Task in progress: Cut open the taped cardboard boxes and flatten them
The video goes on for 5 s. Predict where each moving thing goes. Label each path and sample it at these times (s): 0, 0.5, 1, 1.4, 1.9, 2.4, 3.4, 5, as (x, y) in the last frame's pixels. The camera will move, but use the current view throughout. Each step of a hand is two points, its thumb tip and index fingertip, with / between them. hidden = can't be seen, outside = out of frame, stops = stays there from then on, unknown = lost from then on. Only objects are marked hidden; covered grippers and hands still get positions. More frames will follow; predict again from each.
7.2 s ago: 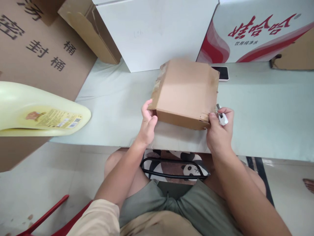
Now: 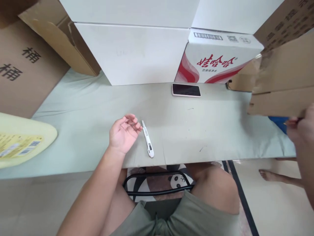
small taped cardboard box: (285, 75) (241, 76) stops
white utility knife: (148, 140) (148, 140) (148, 140) (148, 140) (148, 140) (148, 140) (148, 140) (192, 122)
brown cardboard box with tape patches: (64, 39) (64, 39) (64, 39) (62, 44) (69, 61) (124, 130) (134, 138) (163, 122)
left hand: (127, 116)/(130, 118) (122, 113)/(127, 118) (91, 116)/(98, 121) (73, 118)/(83, 122) (51, 126)/(66, 127) (33, 129)/(65, 115) (94, 121)/(102, 117) (144, 130)/(139, 131)
right hand: (300, 98)/outside (247, 109)/(253, 107) (141, 93)/(143, 92) (56, 58)/(59, 57) (69, 69)/(66, 67) (151, 137)/(161, 140) (178, 141)/(175, 134) (176, 129)/(181, 129)

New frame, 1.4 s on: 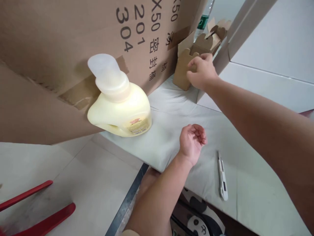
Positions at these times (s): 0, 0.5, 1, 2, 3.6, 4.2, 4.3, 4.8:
white utility knife: (222, 176) (222, 176) (222, 176) (222, 176) outside outside outside outside
brown cardboard box with tape patches: (192, 62) (190, 75) (247, 163) (240, 172) (271, 170) (265, 189) (264, 189) (265, 192)
left hand: (192, 124)/(200, 132) (175, 123)/(179, 127) (185, 127)/(192, 121) (217, 139)/(216, 135) (235, 163)/(224, 159) (251, 170)/(243, 150) (251, 170)/(242, 152) (255, 176)/(248, 155)
right hand: (190, 72)/(189, 71) (196, 83)/(192, 80) (301, 197)/(303, 204) (312, 213)/(296, 197) outside (285, 206)/(297, 210) (285, 206)/(298, 210) outside

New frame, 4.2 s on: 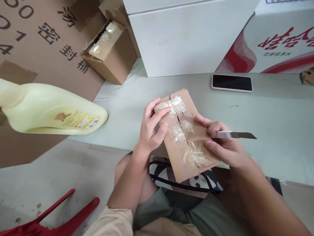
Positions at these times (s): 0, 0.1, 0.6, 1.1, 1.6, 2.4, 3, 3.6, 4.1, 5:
white utility knife: (227, 135) (227, 135) (250, 124) (264, 121) (254, 146) (239, 160) (227, 148) (237, 161) (241, 170) (249, 187)
brown cardboard box with tape patches: (187, 134) (188, 135) (188, 137) (204, 147) (202, 149) (201, 149) (201, 148) (202, 148) (203, 149) (200, 148)
left hand: (167, 123)/(169, 108) (166, 123)/(170, 110) (170, 127)/(173, 110) (182, 135)/(188, 119) (183, 136)/(189, 121) stops
right hand: (201, 141)/(210, 141) (202, 141)/(210, 141) (239, 131)/(228, 132) (261, 127)/(282, 120) (235, 141)/(237, 127) (206, 140)/(206, 135) (207, 138)/(202, 131) (212, 144)/(207, 141) unknown

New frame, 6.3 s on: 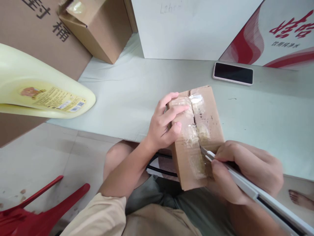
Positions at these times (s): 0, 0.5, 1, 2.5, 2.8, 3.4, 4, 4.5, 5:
white utility knife: (251, 190) (279, 178) (287, 170) (308, 143) (245, 136) (236, 135) (226, 128) (228, 110) hidden
brown cardboard box with tape patches: (196, 138) (203, 125) (201, 112) (200, 99) (200, 98) (193, 93) (171, 86) (182, 86) (200, 93)
left hand: (180, 125)/(186, 108) (190, 145)/(196, 115) (190, 143)/(198, 126) (190, 142)/(190, 123) (196, 141)/(188, 115) (171, 120)/(175, 97) (132, 92)/(139, 89) (147, 99)/(150, 99) (159, 103)/(155, 104)
right hand: (214, 161)/(228, 173) (225, 144)/(234, 156) (234, 143)/(239, 151) outside/(253, 125) (206, 134)/(225, 114) (196, 134)/(219, 116) (215, 119)/(219, 112) (203, 128)/(198, 115) (204, 122)/(208, 110)

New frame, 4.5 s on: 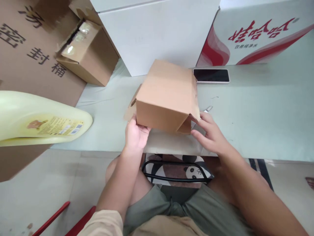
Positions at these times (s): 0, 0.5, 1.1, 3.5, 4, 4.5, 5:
brown cardboard box with tape patches: (164, 96) (182, 99) (183, 99) (182, 139) (193, 157) (173, 138) (176, 124)
left hand: (137, 112)/(140, 111) (148, 114)/(145, 116) (143, 107)/(154, 108) unknown
right hand: (190, 130)/(185, 119) (190, 125)/(193, 113) (192, 125)/(189, 113) (219, 125)/(211, 113) unknown

